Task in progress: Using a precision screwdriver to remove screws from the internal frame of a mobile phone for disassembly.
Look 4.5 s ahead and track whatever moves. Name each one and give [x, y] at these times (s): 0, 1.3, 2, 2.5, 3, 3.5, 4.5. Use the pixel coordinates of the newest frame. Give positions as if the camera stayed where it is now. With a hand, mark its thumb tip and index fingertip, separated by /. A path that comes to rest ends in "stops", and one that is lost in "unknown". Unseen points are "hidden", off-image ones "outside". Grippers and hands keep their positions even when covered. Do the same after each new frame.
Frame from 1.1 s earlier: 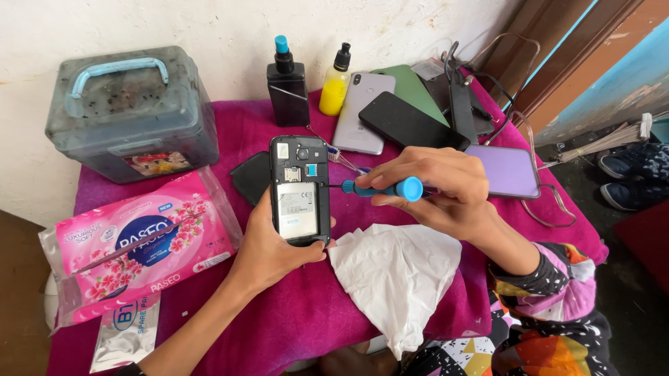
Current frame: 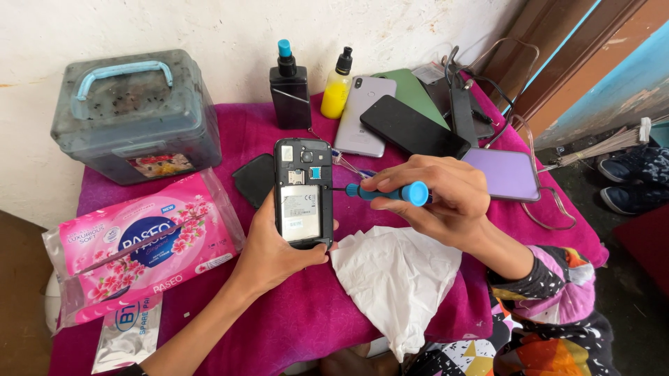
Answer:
black phone with exposed internals: [304, 192] [238, 156] [267, 167] [225, 154] [204, 150] [217, 153] [225, 158]
blue precision screwdriver: [380, 192] [366, 187] [371, 200] [363, 173] [352, 144] [351, 146] [361, 143]
left hand: [333, 254]/[319, 200] [296, 201]/[257, 157] [293, 206]/[274, 162] [271, 188]/[232, 148] [252, 174]/[208, 135] [263, 181]/[223, 145] [268, 188]/[231, 156]
right hand: [370, 201]/[375, 191] [349, 194]/[346, 185] [336, 191]/[333, 196] [353, 177]/[335, 169] [343, 152]/[345, 139] [332, 161]/[340, 142] [344, 156]/[356, 139]

